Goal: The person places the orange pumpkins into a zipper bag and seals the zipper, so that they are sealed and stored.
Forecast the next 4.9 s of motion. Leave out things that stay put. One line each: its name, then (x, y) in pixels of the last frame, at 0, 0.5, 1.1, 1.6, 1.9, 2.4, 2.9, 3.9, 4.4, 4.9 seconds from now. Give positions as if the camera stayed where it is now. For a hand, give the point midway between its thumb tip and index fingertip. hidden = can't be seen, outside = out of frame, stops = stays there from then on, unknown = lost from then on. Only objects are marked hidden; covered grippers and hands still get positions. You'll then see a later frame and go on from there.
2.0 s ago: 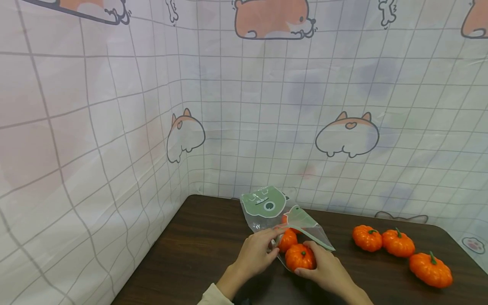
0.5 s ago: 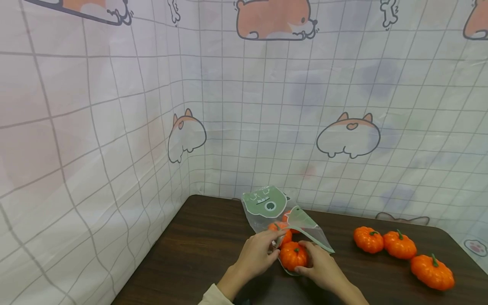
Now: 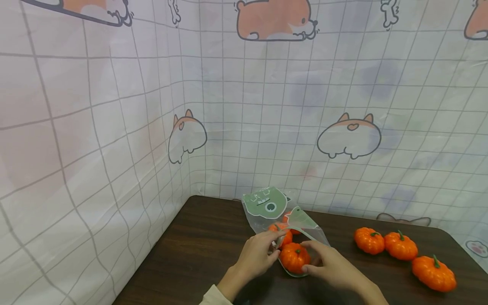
right hand: (297, 250) (323, 217) (354, 212) (364, 220) (366, 224) (361, 231) (356, 234) (357, 238) stops

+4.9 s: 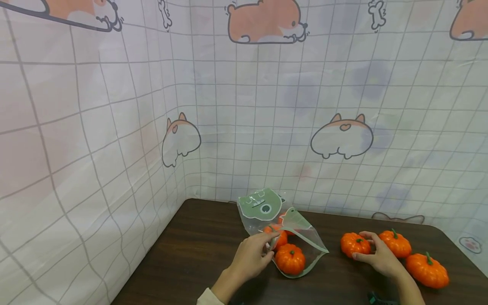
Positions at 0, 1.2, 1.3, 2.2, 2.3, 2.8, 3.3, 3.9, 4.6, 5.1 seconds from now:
small orange pumpkin: (290, 259) (290, 259) (290, 259) (290, 259) (290, 259) (290, 259) (287, 255) (284, 248) (282, 243) (277, 237)
small orange pumpkin: (355, 246) (345, 228) (343, 228) (325, 258) (321, 264) (314, 278) (309, 275) (301, 268) (293, 263) (287, 261)
small orange pumpkin: (276, 236) (276, 236) (276, 236) (276, 236) (276, 236) (276, 236) (272, 232) (267, 228) (264, 224) (263, 221)
right hand: (351, 238) (343, 222) (340, 222) (322, 251) (319, 256) (311, 270) (305, 269) (296, 262) (288, 257) (284, 255)

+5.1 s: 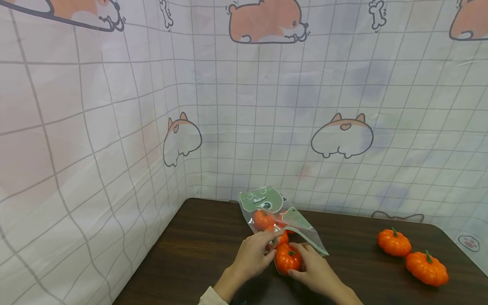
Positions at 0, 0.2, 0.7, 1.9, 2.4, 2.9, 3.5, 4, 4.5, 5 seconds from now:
small orange pumpkin: (278, 236) (276, 234) (271, 230) stops
right hand: (285, 254) (284, 252) (281, 250) (317, 251) (354, 244) (396, 244) (420, 257) (426, 264) (425, 265) (428, 267)

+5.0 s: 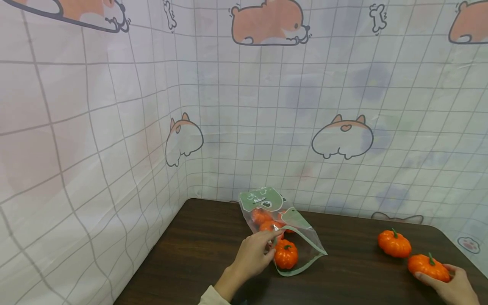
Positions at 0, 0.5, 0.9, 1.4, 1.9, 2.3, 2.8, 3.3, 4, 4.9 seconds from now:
small orange pumpkin: (429, 269) (431, 266) (419, 257) (397, 252) (370, 254) (352, 260) (333, 265) (318, 268) (311, 262) (302, 260)
right hand: (428, 268) (430, 264) (418, 253) (395, 245) (366, 247) (349, 256) (330, 259) (315, 261) (307, 258) (298, 257)

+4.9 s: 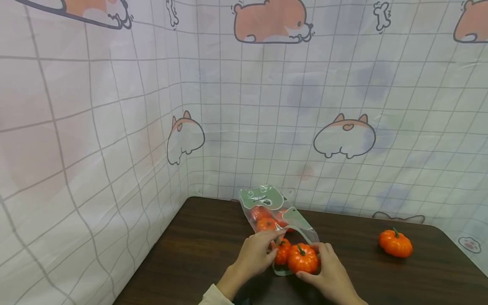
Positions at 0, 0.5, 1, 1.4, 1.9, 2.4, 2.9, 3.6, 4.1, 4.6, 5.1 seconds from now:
small orange pumpkin: (283, 252) (281, 248) (284, 245) (285, 245) (285, 244) (281, 241) stops
small orange pumpkin: (303, 259) (301, 256) (306, 251) (311, 249) (308, 245) (304, 241) stops
right hand: (299, 256) (298, 253) (306, 248) (311, 247) (311, 248) (305, 250) (302, 252) (319, 249) (359, 237) unknown

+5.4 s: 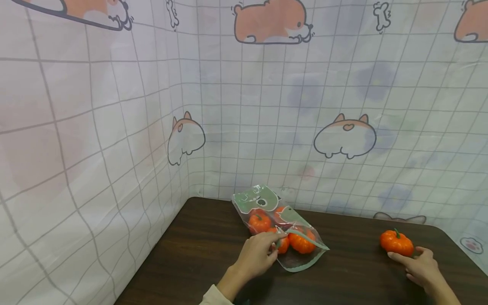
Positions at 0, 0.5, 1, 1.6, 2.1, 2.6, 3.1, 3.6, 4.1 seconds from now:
small orange pumpkin: (396, 243) (397, 243) (397, 244) (397, 244) (398, 247) (396, 248) (391, 249) (373, 250) (355, 252)
right hand: (399, 248) (396, 242) (394, 241) (397, 243) (399, 246) (394, 244) (388, 244) (371, 245) (353, 247)

